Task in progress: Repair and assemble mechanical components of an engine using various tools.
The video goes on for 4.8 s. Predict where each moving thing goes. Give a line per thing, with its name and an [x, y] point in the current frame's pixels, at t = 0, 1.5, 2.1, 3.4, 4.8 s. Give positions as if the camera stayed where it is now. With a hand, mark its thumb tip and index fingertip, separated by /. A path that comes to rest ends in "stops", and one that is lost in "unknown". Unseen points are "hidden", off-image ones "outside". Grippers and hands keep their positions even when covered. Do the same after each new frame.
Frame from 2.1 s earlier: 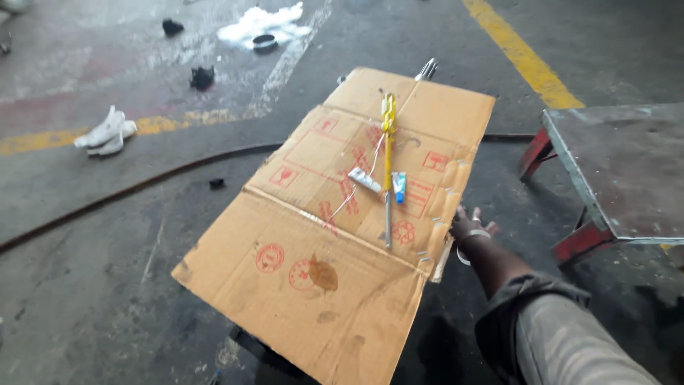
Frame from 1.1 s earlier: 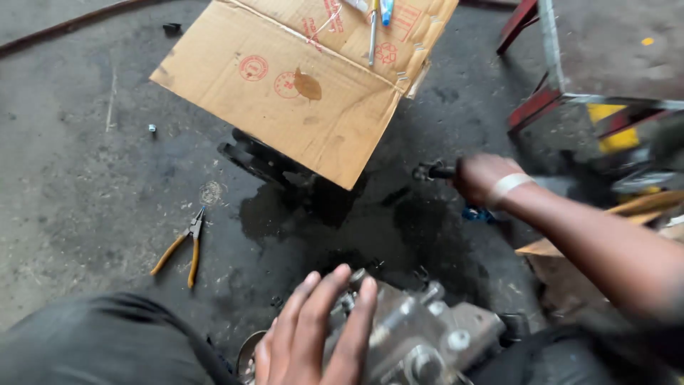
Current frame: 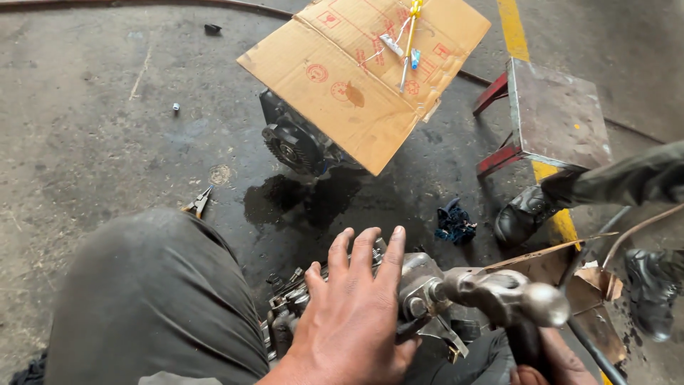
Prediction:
ball-peen hammer: hidden [510, 294] [507, 297] [521, 288] [493, 286]

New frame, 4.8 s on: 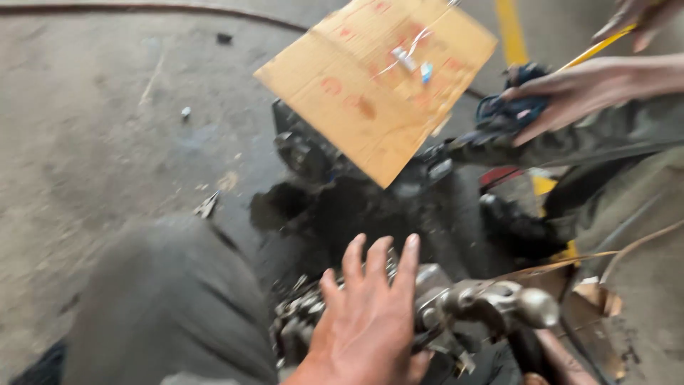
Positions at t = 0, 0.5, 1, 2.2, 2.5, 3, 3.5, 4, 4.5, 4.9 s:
ball-peen hammer: [504, 310] [509, 312] [521, 308] [522, 329] [507, 317] [511, 315] [531, 318] [522, 329] [523, 325] [530, 319]
left hand: [423, 363]/[408, 239] [425, 363]/[409, 238] [424, 364]/[412, 237] [433, 372]/[419, 244] [432, 374]/[420, 246] [435, 378]/[421, 246] [433, 379]/[414, 250] stops
right hand: [531, 360]/[533, 321] [531, 366]/[526, 319] [537, 367]/[548, 336] [553, 377]/[563, 338] [539, 378]/[551, 341] [543, 375]/[551, 333] [534, 376]/[534, 330] [536, 383]/[535, 340] [546, 380]/[555, 348] [555, 377]/[570, 342]

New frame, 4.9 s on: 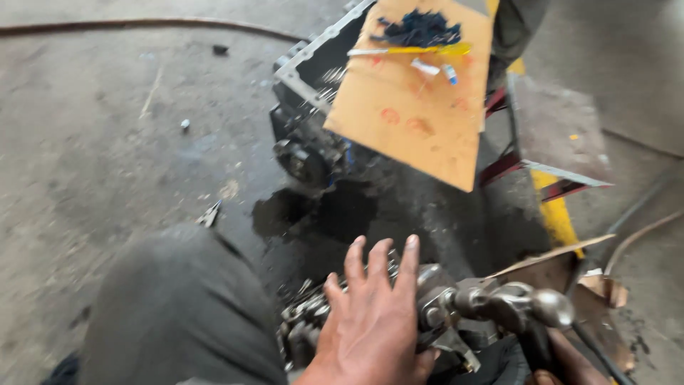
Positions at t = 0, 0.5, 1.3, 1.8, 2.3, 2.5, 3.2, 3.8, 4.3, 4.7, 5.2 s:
ball-peen hammer: [519, 310] [510, 304] [509, 312] [507, 315] [513, 315] [515, 315] [530, 318] [508, 325] [502, 322] [502, 307] [494, 300]
right hand: [546, 364]/[558, 330] [528, 358]/[534, 319] [530, 364]/[538, 325] [537, 368]/[547, 334] [528, 371]/[533, 328] [546, 369]/[550, 334] [529, 369]/[529, 322] [537, 369]/[541, 335] [531, 379]/[544, 343] [536, 378]/[540, 329] [519, 366]/[522, 309]

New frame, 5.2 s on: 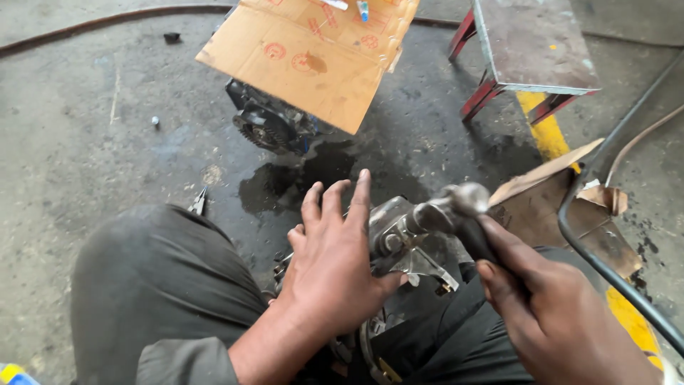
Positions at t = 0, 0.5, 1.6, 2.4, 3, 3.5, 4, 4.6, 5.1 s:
ball-peen hammer: [457, 219] [473, 222] [481, 228] [504, 219] [513, 223] [501, 217] [486, 227] [483, 230] [495, 232]
right hand: [489, 276]/[488, 221] [486, 284]/[484, 231] [485, 287]/[487, 233] [473, 278]/[463, 217] [481, 286]/[478, 226] [484, 280]/[481, 224] [485, 295]/[481, 239] [488, 299]/[488, 245] [488, 301]/[488, 244]

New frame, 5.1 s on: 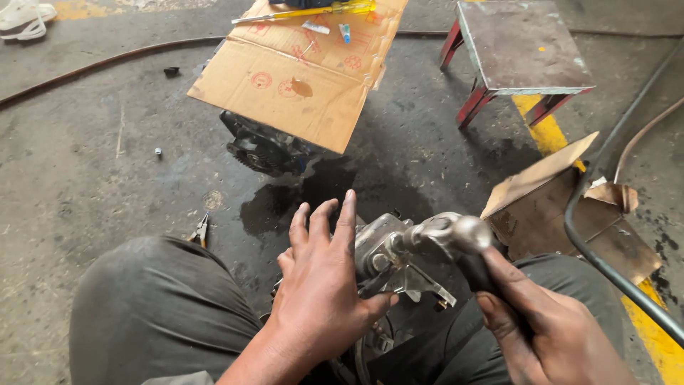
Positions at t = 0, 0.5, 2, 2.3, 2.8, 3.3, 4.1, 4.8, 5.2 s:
ball-peen hammer: [455, 244] [440, 245] [497, 232] [432, 224] [436, 248] stops
left hand: [389, 301]/[347, 183] [389, 299]/[347, 181] [391, 305]/[347, 186] [382, 290]/[342, 175] [378, 274]/[336, 168] [378, 277]/[337, 172] [377, 280]/[340, 176] [378, 281]/[342, 176] [371, 278]/[340, 175]
right hand: [482, 308]/[477, 251] [481, 311]/[476, 256] [474, 224]/[474, 228] [430, 238]/[431, 238] [441, 243]/[441, 242] [453, 235]/[447, 241] [456, 226]/[447, 228] [454, 230]/[446, 226] [449, 244]/[441, 232]

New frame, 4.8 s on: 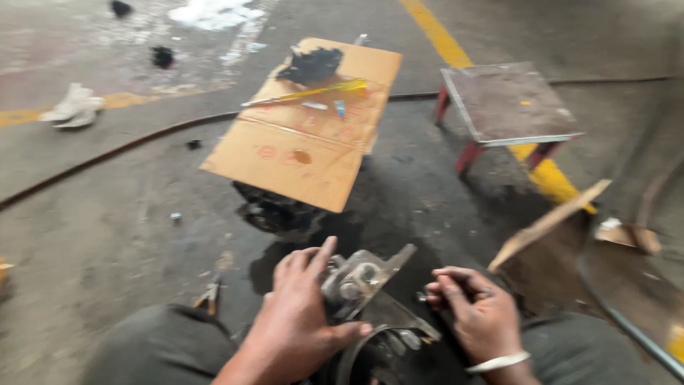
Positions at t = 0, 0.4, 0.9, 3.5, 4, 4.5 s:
left hand: [366, 338]/[331, 235] [362, 335]/[329, 234] [369, 337]/[332, 235] outside [365, 352]/[358, 273] [365, 362]/[331, 282]
right hand: [446, 280]/[439, 276] [445, 294]/[436, 282] [438, 290]/[433, 287] [368, 305]/[339, 278] [393, 295]/[373, 264] [408, 316]/[388, 239]

